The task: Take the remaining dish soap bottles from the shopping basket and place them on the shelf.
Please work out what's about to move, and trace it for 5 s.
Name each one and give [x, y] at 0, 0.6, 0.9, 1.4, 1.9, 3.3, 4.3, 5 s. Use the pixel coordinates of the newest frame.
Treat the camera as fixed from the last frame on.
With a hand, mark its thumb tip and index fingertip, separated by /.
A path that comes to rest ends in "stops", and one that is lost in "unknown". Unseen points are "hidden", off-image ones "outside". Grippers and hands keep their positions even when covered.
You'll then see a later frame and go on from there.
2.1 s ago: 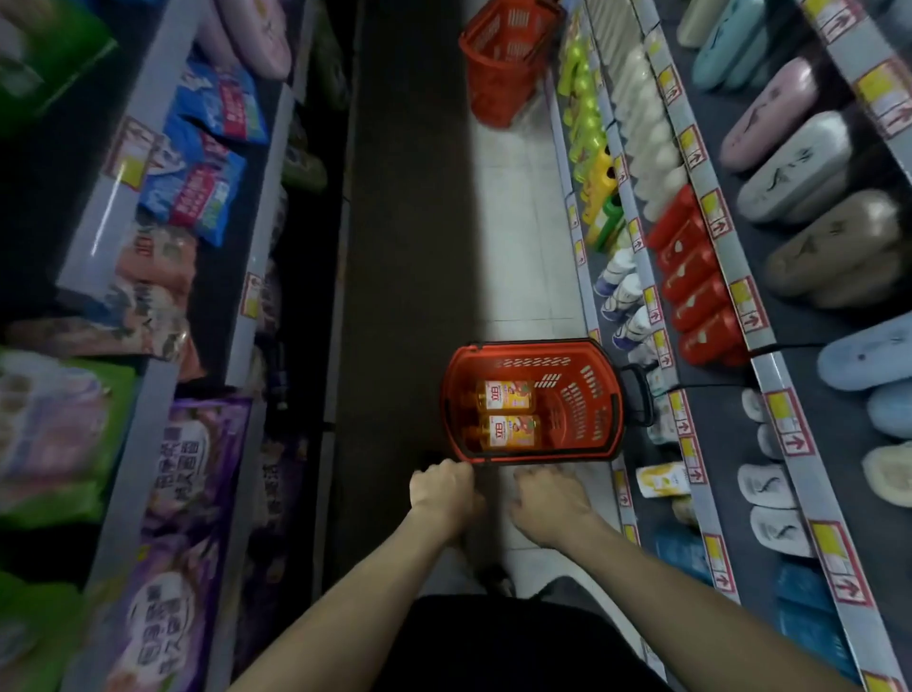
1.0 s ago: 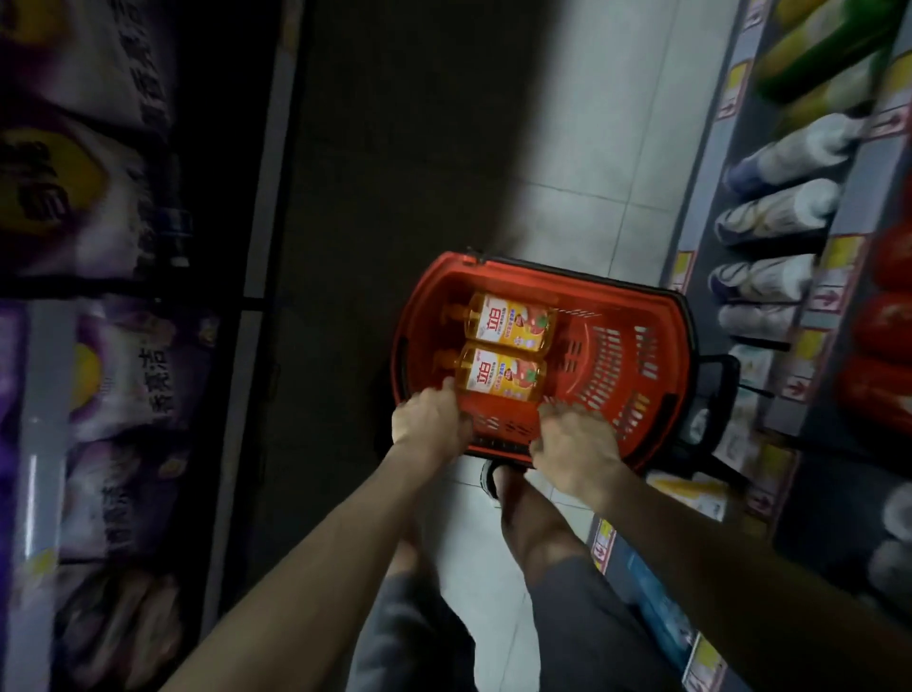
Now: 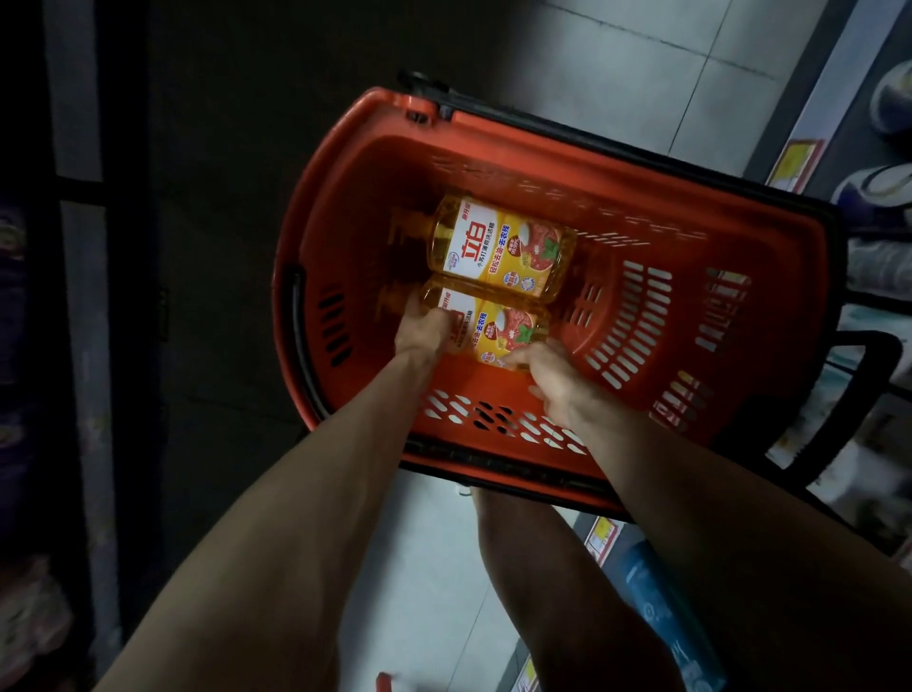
orange dish soap pump bottle: [482, 325] [504, 352] [558, 359] hidden hidden hidden hidden hidden
left hand: [455, 309]/[431, 290] [473, 338]/[432, 294] [516, 351]/[438, 273] unknown
right hand: [501, 362]/[523, 346] [527, 385]/[564, 373] [605, 407]/[654, 389] unknown

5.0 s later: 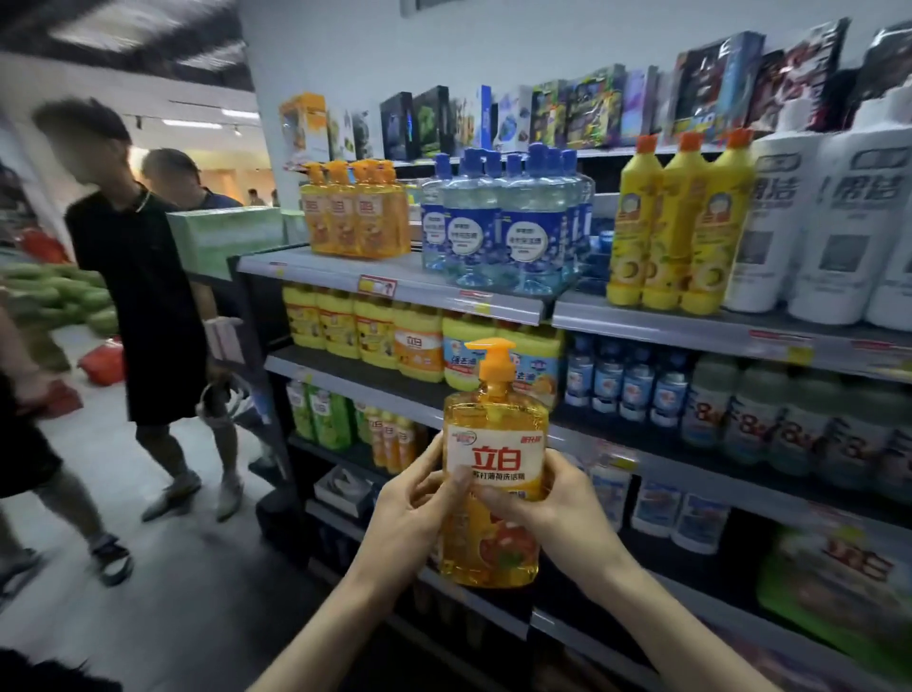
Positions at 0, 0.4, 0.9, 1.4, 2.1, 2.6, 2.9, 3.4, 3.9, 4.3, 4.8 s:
orange dish soap pump bottle: [493, 479] [394, 370] [345, 259] [306, 210] [291, 218] stops
left hand: [467, 467]/[454, 420] [375, 365]/[370, 341] [327, 254]/[322, 238] [288, 201]/[293, 191] [274, 202]/[282, 197] [294, 230]/[288, 214] [297, 225]/[296, 214] [300, 226]/[295, 212] [289, 242]/[294, 243] [319, 251]/[323, 241] [434, 344]/[441, 334]
right hand: [478, 493]/[498, 450] [381, 380]/[403, 356] [339, 270]/[348, 254] [295, 220]/[319, 201] [279, 219]/[306, 207] [290, 237]/[301, 227] [294, 235]/[308, 228] [299, 238]/[316, 234] [308, 243]/[321, 243] [338, 250]/[350, 254] [443, 350]/[462, 349]

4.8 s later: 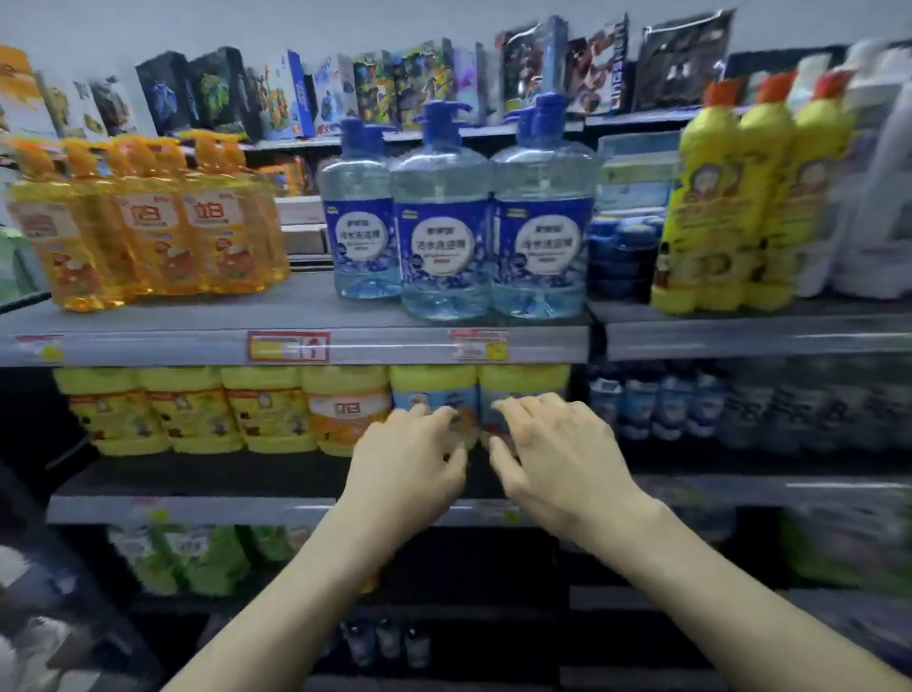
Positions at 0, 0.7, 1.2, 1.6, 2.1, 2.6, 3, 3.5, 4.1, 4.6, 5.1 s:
left hand: [468, 436]/[459, 410] [815, 639]/[797, 629] outside outside outside outside outside outside outside outside outside
right hand: [494, 445]/[504, 427] [875, 672]/[894, 679] outside outside outside outside outside outside outside outside outside

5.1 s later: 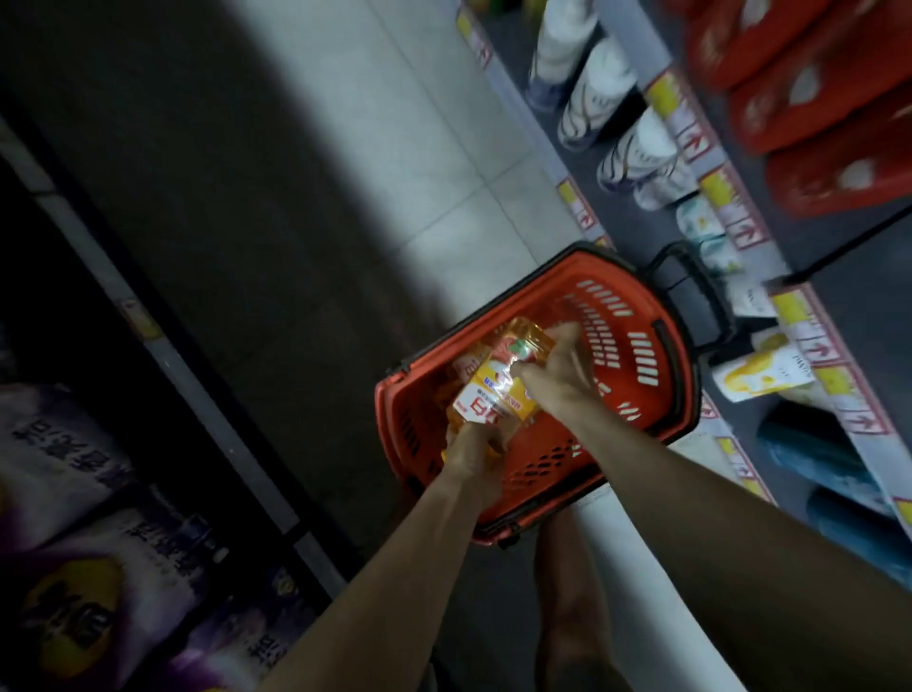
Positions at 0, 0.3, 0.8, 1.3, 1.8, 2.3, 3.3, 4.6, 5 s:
orange dish soap pump bottle: [499, 380] [517, 386] [494, 380] hidden hidden hidden hidden hidden hidden
left hand: [498, 448]/[487, 417] [528, 486]/[509, 408] [307, 337]/[242, 168] unknown
right hand: [507, 368]/[539, 338] [548, 368]/[608, 323] [569, 617]/[723, 326] unknown

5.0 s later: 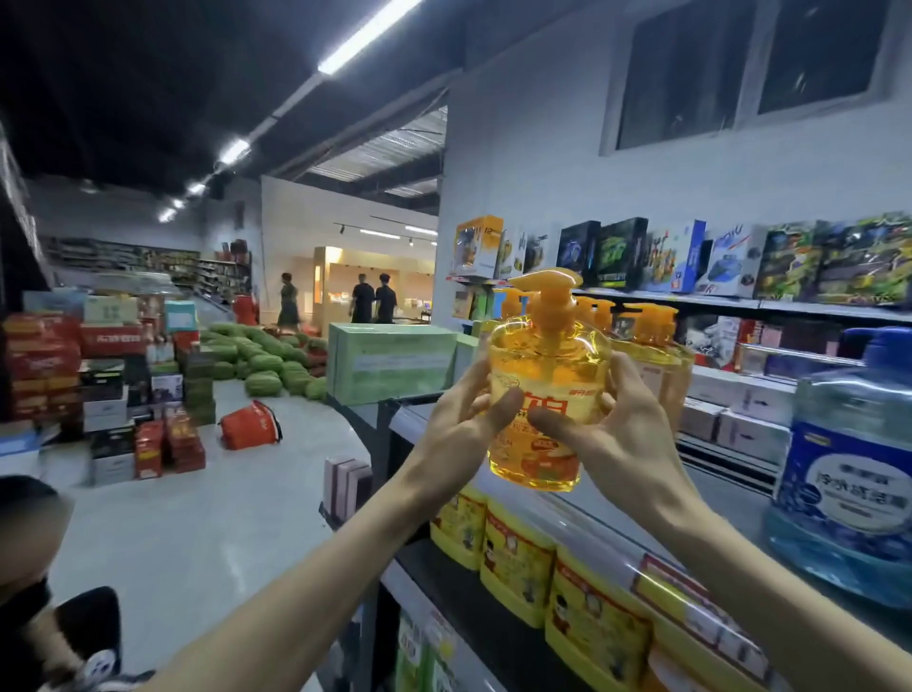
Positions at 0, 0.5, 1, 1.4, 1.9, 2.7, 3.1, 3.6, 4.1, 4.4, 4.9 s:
left hand: [516, 390]/[502, 343] [531, 364]/[531, 337] [519, 417]/[528, 405] [515, 405]/[512, 417] [510, 413]/[499, 427] [523, 428]/[520, 428] [645, 529]/[643, 490] unknown
right hand: [528, 411]/[570, 357] [526, 379]/[566, 359] [531, 419]/[540, 406] [529, 410]/[552, 406] [532, 412]/[562, 407] [536, 434]/[560, 438] [669, 531]/[708, 500] unknown

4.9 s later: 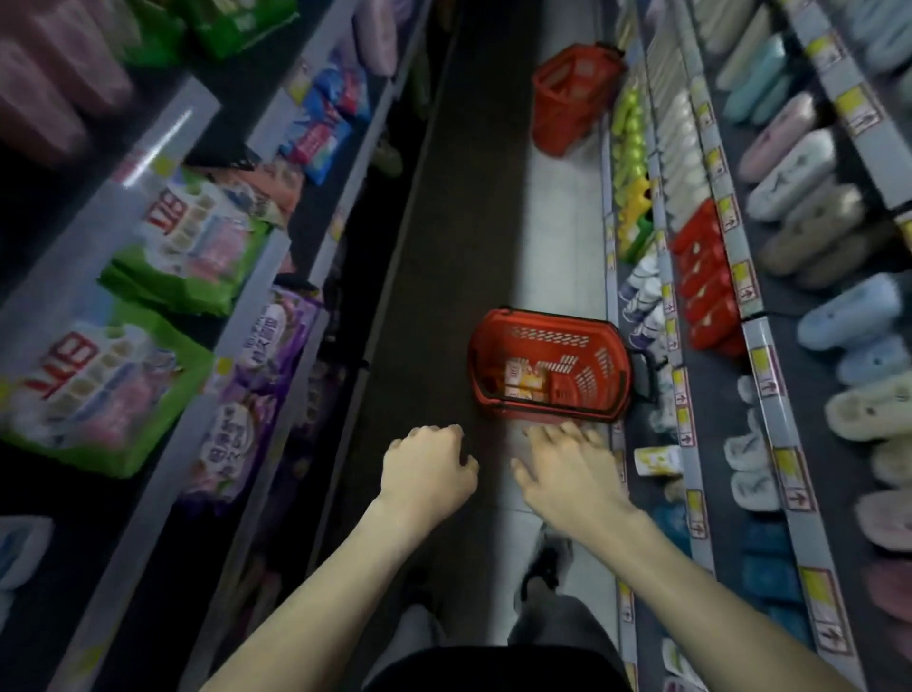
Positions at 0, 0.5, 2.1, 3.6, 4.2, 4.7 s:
orange dish soap pump bottle: [523, 395] [523, 395] [523, 395] [546, 356] [569, 263] [565, 206]
left hand: [471, 450]/[457, 437] [561, 376]/[547, 379] [523, 384]/[509, 385] [529, 356]/[508, 357] [549, 271]/[523, 263] [538, 227]/[499, 213]
right hand: [513, 458]/[531, 443] [591, 379]/[596, 370] [548, 393]/[553, 397] [562, 359]/[571, 352] [589, 260]/[599, 248] [597, 194]/[577, 174]

